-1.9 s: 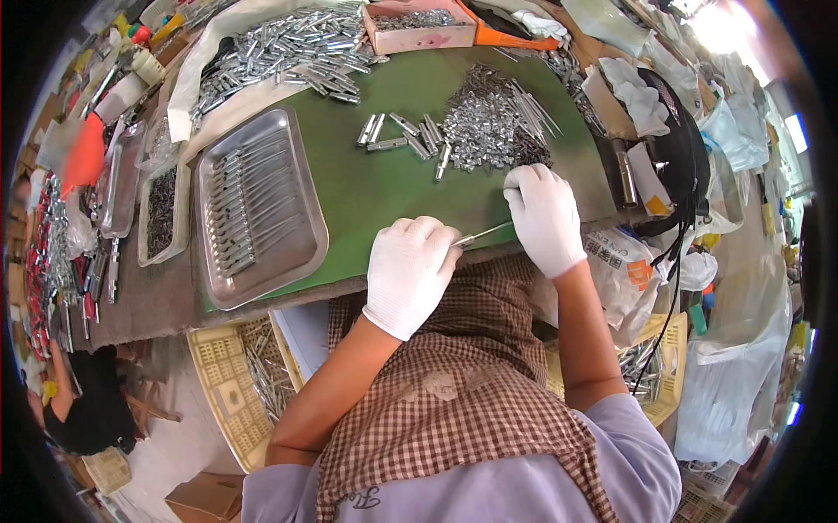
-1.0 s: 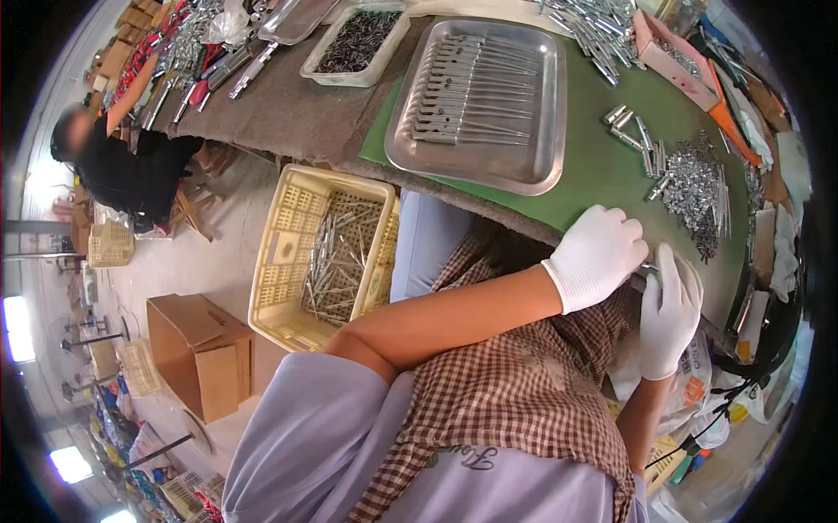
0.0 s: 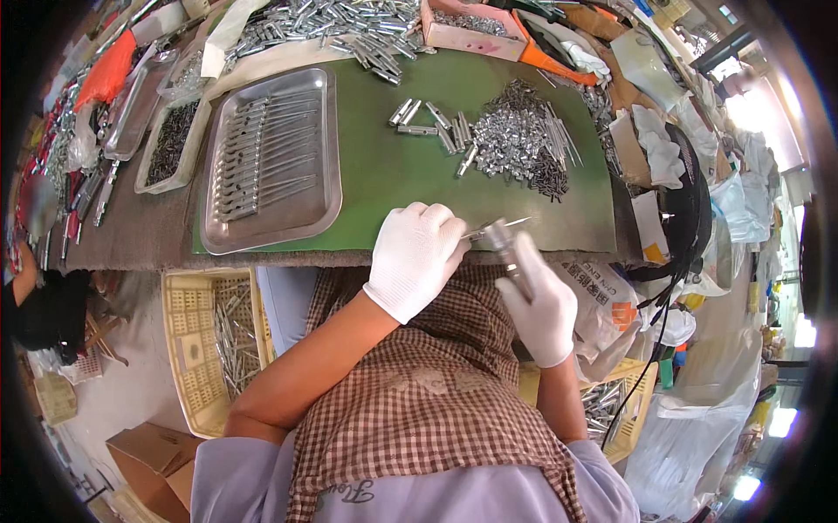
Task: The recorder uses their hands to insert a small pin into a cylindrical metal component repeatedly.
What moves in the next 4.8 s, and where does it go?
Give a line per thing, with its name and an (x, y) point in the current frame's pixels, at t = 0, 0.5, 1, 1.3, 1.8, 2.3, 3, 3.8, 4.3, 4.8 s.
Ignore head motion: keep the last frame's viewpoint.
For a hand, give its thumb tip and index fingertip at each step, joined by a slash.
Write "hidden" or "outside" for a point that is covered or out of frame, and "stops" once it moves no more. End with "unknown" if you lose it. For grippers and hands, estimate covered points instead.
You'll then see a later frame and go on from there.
thick steel cylinder tapping tool: (508, 255) (605, 187) (637, 218) stops
thin metal rod with cylindrical sleeve: (484, 231) (490, 238) (274, 202) (270, 213) stops
thin metal rod: hidden hidden (580, 129) (573, 163) (567, 179) (498, 232) (488, 230) (499, 226) stops
left hand: (458, 242)/(460, 231) (471, 240)/(465, 237) (261, 216)/(256, 208) (248, 219)/(243, 208) (424, 124)/(423, 121) (448, 237)/(449, 231) stops
right hand: (501, 285)/(522, 233) (600, 182)/(606, 170) (584, 146)/(589, 144) (583, 182)/(585, 168) (578, 200)/(579, 188) (520, 239)/(516, 232) (507, 230)/(508, 227) (556, 200)/(557, 196) stops

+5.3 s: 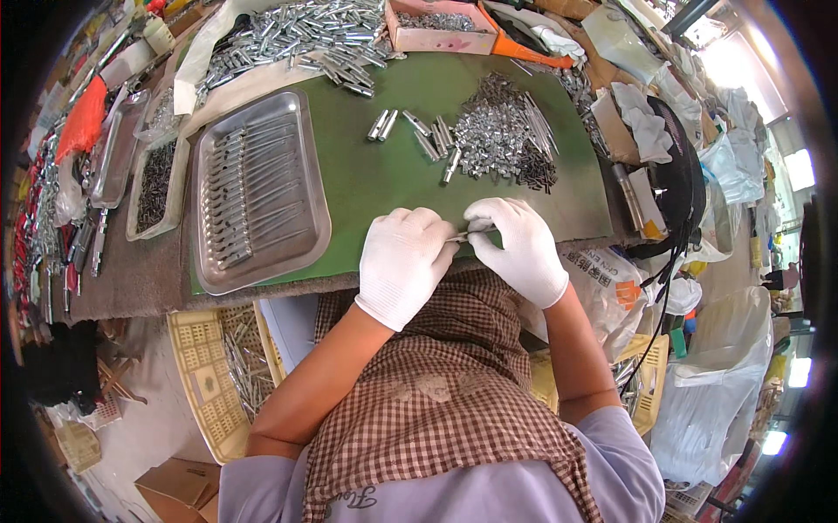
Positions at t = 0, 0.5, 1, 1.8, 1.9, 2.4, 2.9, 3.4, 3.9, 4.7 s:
thick steel cylinder tapping tool: (628, 197) (628, 197) (624, 184) (484, 250) (501, 255) (610, 195) (627, 202) stops
thin metal rod: (479, 233) (486, 230) (493, 228) (496, 223) (480, 233) (489, 227) (359, 234) (285, 236) hidden hidden
cylindrical metal sleeve: (456, 238) (458, 237) (461, 237) (454, 235) (453, 240) (460, 235) (346, 242) (247, 250) hidden hidden
thin metal rod: hidden hidden hidden hidden hidden hidden hidden (563, 125) (512, 197) (482, 232)
cylindrical metal sleeve: hidden hidden hidden hidden hidden hidden hidden hidden (387, 124) (448, 240)
left hand: (449, 247)/(446, 239) (447, 245)/(440, 239) (452, 242)/(450, 237) (449, 243)/(446, 238) (448, 244)/(443, 239) (459, 242)/(455, 234) (307, 256)/(301, 251) (248, 263)/(244, 243) (376, 131)/(371, 121) (443, 250)/(439, 241)
right hand: (478, 235)/(472, 218) (463, 238)/(464, 233) (625, 204)/(637, 177) (491, 279)/(516, 222) (493, 287)/(506, 228) (600, 209)/(620, 191) (549, 117)/(554, 116) (570, 150)/(570, 137) (534, 210)/(528, 194) (506, 235)/(505, 229)

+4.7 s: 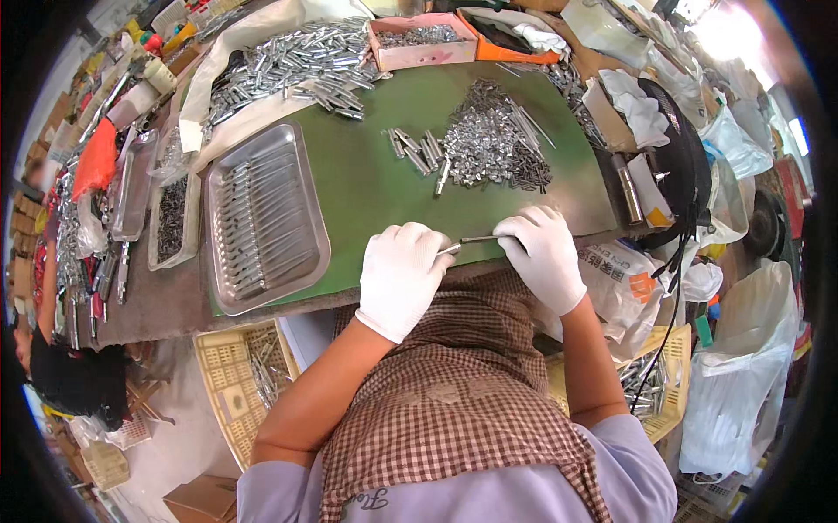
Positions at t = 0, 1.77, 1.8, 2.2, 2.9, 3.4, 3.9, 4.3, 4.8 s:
cylindrical metal sleeve: (448, 250) (466, 249) (466, 249) (466, 249) stops
left hand: (444, 259)/(439, 252) (461, 259)/(456, 251) (461, 259)/(456, 251) (462, 255)/(454, 248) (461, 255)/(461, 246) (463, 256)/(460, 247) stops
right hand: (506, 239)/(504, 233) (484, 242)/(479, 230) (482, 243)/(477, 231) (485, 255)/(471, 231) (500, 231)/(493, 205) (480, 235)/(475, 206) (482, 232)/(481, 208) (480, 237)/(475, 220) (484, 240)/(478, 223)

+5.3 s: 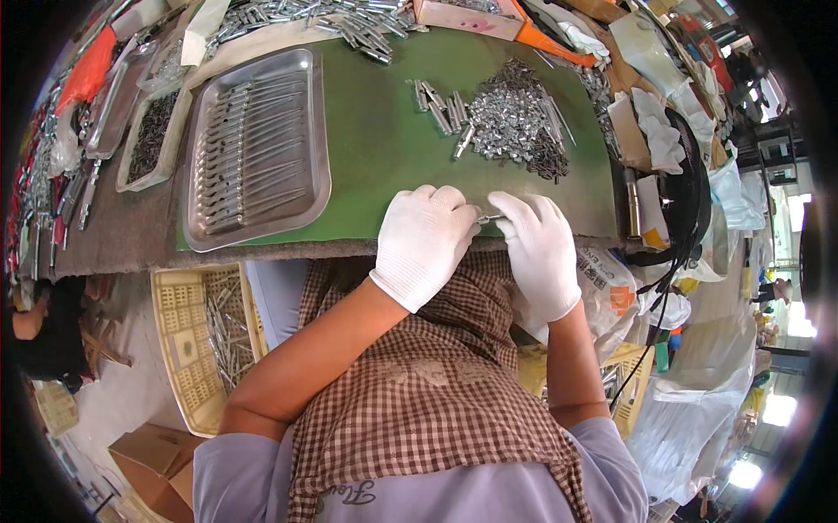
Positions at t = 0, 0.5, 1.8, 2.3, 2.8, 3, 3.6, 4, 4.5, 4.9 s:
thick steel cylinder tapping tool: (632, 204) (632, 204) (632, 204) (632, 204) (632, 204) (632, 204) (632, 204) (579, 201) (557, 219) (609, 174)
cylindrical metal sleeve: (479, 221) hidden (469, 222) (463, 221) (478, 220) (476, 220) (476, 221) (475, 222) (476, 220) (380, 215)
left hand: (471, 230)/(471, 219) (470, 230)/(467, 219) (456, 231)/(460, 222) (451, 228)/(457, 219) (465, 228)/(469, 220) (464, 230)/(468, 220) (463, 230)/(465, 220) (465, 230)/(468, 222) (469, 229)/(470, 215) (474, 223)/(469, 215)
right hand: (504, 223)/(493, 196) (491, 232)/(479, 200) (645, 228)/(649, 216) (620, 209)/(619, 208) (523, 225)/(513, 219) (493, 222)/(491, 208) (564, 211)/(564, 194) (575, 235)/(597, 189) (545, 254)/(574, 212) (604, 173)/(612, 153)

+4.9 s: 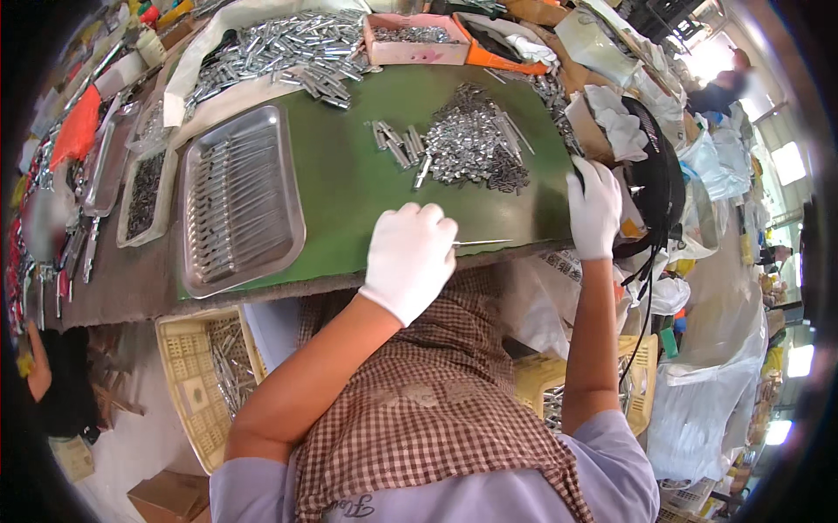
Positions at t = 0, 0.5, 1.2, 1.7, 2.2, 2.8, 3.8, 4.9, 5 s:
thick steel cylinder tapping tool: (577, 177) (604, 206) stops
thin metal rod: (483, 242) (275, 240) (273, 256) (273, 260) (266, 261) (248, 253) hidden hidden hidden
cylindrical metal sleeve: (359, 249) (235, 260) (240, 270) (238, 273) (249, 268) (236, 264) hidden hidden hidden
thin metal rod: hidden (538, 119) (511, 180) (505, 189) stops
left hand: (449, 246)/(444, 239) (238, 260)/(231, 247) (233, 268)/(239, 266) (229, 275)/(236, 264) (228, 275)/(238, 258) (232, 271)/(230, 259) (225, 268)/(223, 259) (232, 269)/(229, 265) (233, 269)/(227, 264)
right hand: (573, 177)/(578, 156) (550, 130)/(551, 128) (529, 196)/(526, 186) (356, 234)/(345, 229) (284, 253)/(292, 247) (264, 239)/(263, 232) (247, 234)/(242, 238) (414, 167)/(411, 166) (406, 143)/(404, 145)

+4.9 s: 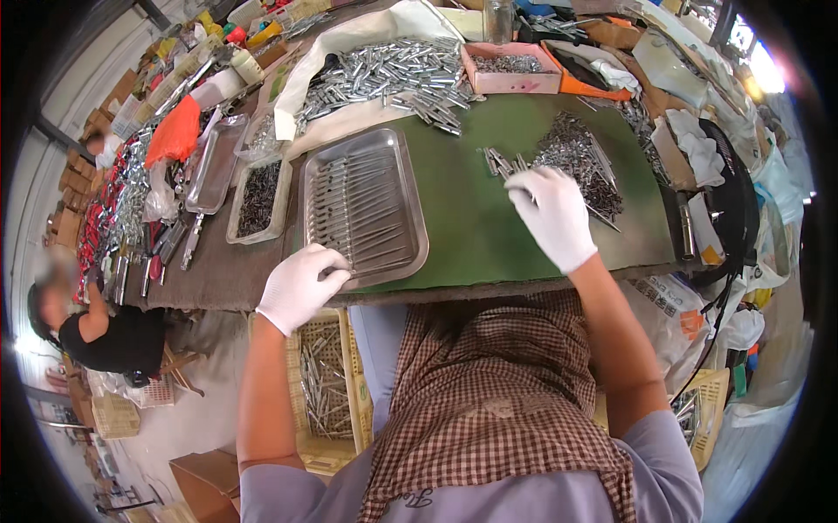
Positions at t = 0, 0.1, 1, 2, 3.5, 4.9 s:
left hand: (343, 275)/(340, 271) (344, 275)/(337, 270) (466, 299)/(474, 284) (420, 345)/(411, 330) (324, 405)/(330, 416) (422, 301)/(430, 274)
right hand: (517, 192)/(515, 191) (508, 169)/(506, 171) (584, 273)/(592, 244) (428, 322)/(413, 296) (419, 351)/(414, 357) (599, 222)/(606, 217)

